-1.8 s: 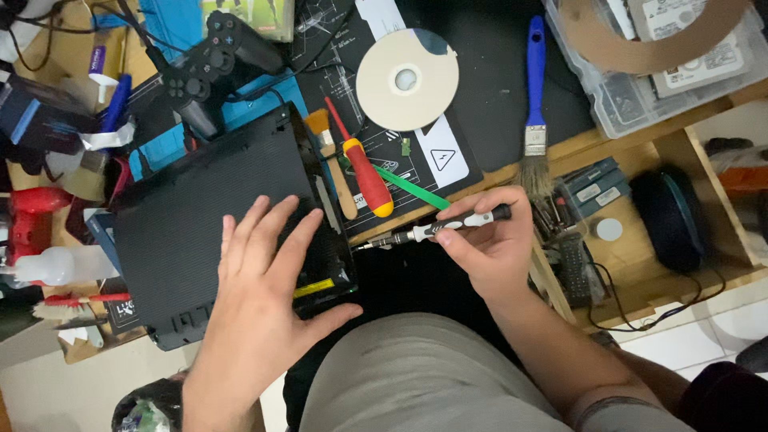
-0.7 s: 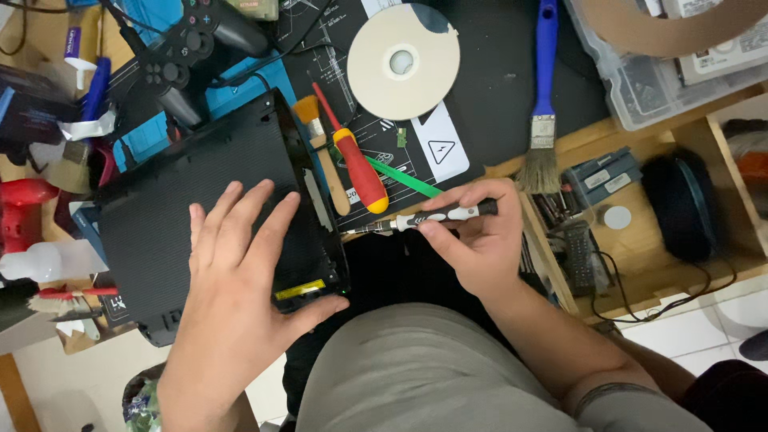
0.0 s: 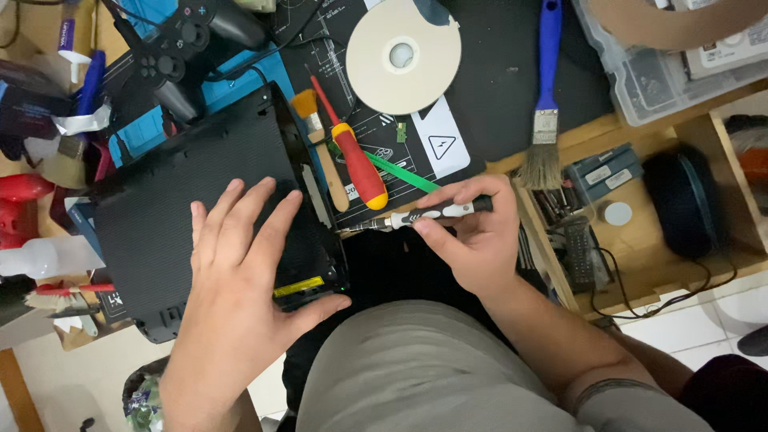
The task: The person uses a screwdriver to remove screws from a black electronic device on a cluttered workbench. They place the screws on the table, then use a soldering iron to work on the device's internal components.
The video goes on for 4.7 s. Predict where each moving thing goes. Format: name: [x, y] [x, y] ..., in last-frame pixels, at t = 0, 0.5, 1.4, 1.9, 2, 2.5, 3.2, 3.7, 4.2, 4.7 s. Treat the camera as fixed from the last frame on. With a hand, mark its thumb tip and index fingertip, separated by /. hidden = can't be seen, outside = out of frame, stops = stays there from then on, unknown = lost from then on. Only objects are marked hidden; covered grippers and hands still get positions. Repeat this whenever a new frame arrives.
black and white precision screwdriver: [419, 216] [421, 217] [416, 207] [408, 209] [408, 211] [407, 212] [408, 213] [409, 216] [327, 37] outside
black game console: [218, 214] [212, 218] [203, 220] [202, 220] [203, 222] [204, 222] [204, 220] [199, 223] [180, 237] [164, 255]
left hand: [345, 303]/[296, 196] [348, 300]/[302, 194] [349, 301]/[303, 194] [353, 301]/[309, 194] [353, 300]/[308, 196] [357, 300]/[308, 191] [355, 299]/[302, 185] [356, 300]/[304, 185] [342, 299]/[282, 177] [325, 281]/[274, 165]
right hand: [420, 222]/[460, 203] [437, 214]/[448, 211] [430, 209]/[446, 196] [418, 210]/[422, 195] [421, 216]/[424, 199] [411, 218]/[419, 202] [405, 227]/[412, 205] [404, 229]/[414, 211] [358, 65]/[358, 4] outside

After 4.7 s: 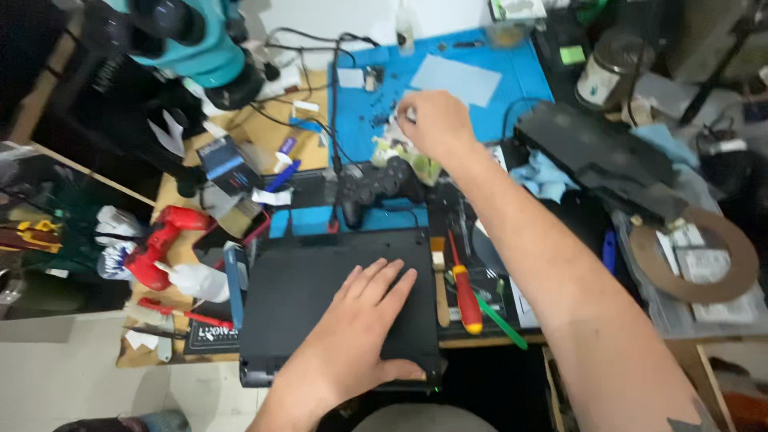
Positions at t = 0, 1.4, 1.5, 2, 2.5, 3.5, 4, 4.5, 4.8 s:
black and white precision screwdriver: [406, 115] [480, 240] [488, 254] [507, 287] [529, 319] [511, 341] [510, 344] [513, 339] [515, 293]
left hand: [425, 370]/[416, 273] [391, 255]/[388, 220] [396, 261]/[396, 242] [396, 279]/[404, 269] [416, 316]/[404, 315] [432, 335]/[408, 333] [438, 339]/[400, 343] [438, 324]/[408, 334] [443, 334]/[424, 264]
right hand: [398, 114]/[398, 118] [495, 247]/[490, 229] [498, 262]/[497, 245] [521, 297]/[521, 276] [546, 326]/[546, 309] [525, 349]/[522, 329] [521, 355]/[515, 340] [521, 353]/[513, 337] [528, 303]/[522, 290]

